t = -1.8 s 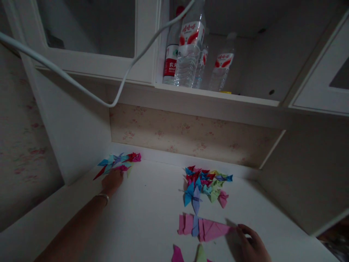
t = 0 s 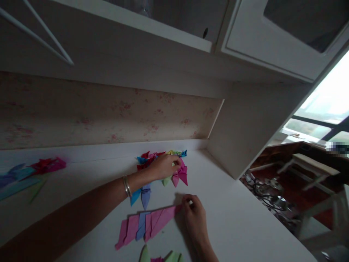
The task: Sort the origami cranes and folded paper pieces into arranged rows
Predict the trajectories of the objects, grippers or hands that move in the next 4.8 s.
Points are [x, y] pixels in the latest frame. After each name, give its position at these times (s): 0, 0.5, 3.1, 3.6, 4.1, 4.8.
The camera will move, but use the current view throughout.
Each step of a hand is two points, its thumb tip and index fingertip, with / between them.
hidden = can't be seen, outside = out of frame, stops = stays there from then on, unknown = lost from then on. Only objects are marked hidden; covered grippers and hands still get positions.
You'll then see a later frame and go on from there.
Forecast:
magenta origami crane: [182, 173] [157, 191] [154, 194] stops
light blue folded paper triangle: [19, 188] [19, 188] [21, 189] [19, 204] [28, 212] [116, 214]
left hand: [178, 166]/[181, 167] [153, 188]/[154, 186] unknown
right hand: [185, 199]/[182, 199] [185, 203]/[183, 203] outside outside outside [95, 241]/[100, 240]

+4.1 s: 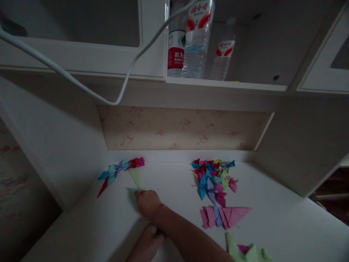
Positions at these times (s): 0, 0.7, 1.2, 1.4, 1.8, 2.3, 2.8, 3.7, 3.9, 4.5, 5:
light blue folded paper triangle: [133, 192] [200, 205] [196, 211] [197, 210] [203, 208] [205, 203] [196, 206] [186, 213] [186, 211] [220, 199] [246, 205]
right hand: [141, 201]/[137, 198] [204, 213]/[202, 215] [203, 218]/[201, 221] [203, 222]/[199, 215] [207, 215]/[201, 213] [207, 213]/[206, 205] [206, 222]/[199, 211] [198, 220]/[192, 211] [198, 220]/[192, 209] [231, 204]/[224, 202] [261, 214]/[255, 214]

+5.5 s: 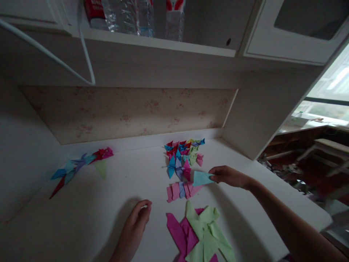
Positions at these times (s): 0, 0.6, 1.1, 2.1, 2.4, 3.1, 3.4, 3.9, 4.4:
light blue folded paper triangle: [202, 178] [196, 187] [197, 186] [201, 191] stops
light green folded paper triangle: [101, 168] [101, 168] [101, 168] [101, 168] [101, 168] [109, 166] [117, 172] [130, 197] [138, 196]
left hand: [151, 206]/[151, 204] [151, 205]/[153, 206] [151, 205]/[154, 206] [150, 206]/[153, 210] [128, 191]/[131, 193] [104, 180]/[108, 174] [112, 180]/[114, 181] [130, 200]/[132, 195] [136, 202]/[138, 195]
right hand: [212, 178]/[211, 181] [202, 180]/[203, 183] [202, 178]/[203, 182] [208, 177]/[206, 177] [213, 189]/[211, 188] stops

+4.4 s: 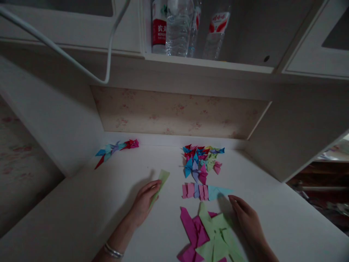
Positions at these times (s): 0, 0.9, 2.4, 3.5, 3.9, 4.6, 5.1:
light green folded paper triangle: [161, 183] [160, 187] [160, 192] [224, 193] [224, 194] stops
left hand: [160, 187]/[160, 183] [162, 187]/[161, 190] [150, 194]/[154, 195] [217, 186]/[218, 186] [217, 188]/[215, 184] [154, 185]/[155, 191] [152, 187]/[155, 193]

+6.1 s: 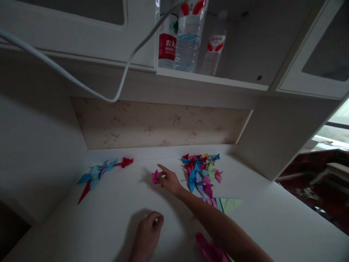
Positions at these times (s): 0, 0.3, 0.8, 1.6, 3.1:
magenta origami crane: [156, 177] [182, 197] [189, 211] [190, 215] [225, 176]
left hand: [162, 216]/[164, 220] [167, 220]/[168, 225] [194, 219]/[194, 223] [190, 223]/[191, 222] [187, 219]/[186, 221]
right hand: [157, 176]/[157, 166] [185, 194]/[185, 193] [194, 211]/[192, 211] [192, 217]/[189, 214] [229, 175]/[226, 174]

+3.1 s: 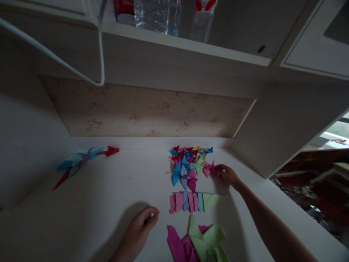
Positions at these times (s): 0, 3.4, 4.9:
red origami crane: [110, 151] [120, 161] [141, 187]
left hand: [158, 213]/[160, 215] [113, 157]/[115, 159] [134, 189]/[136, 188]

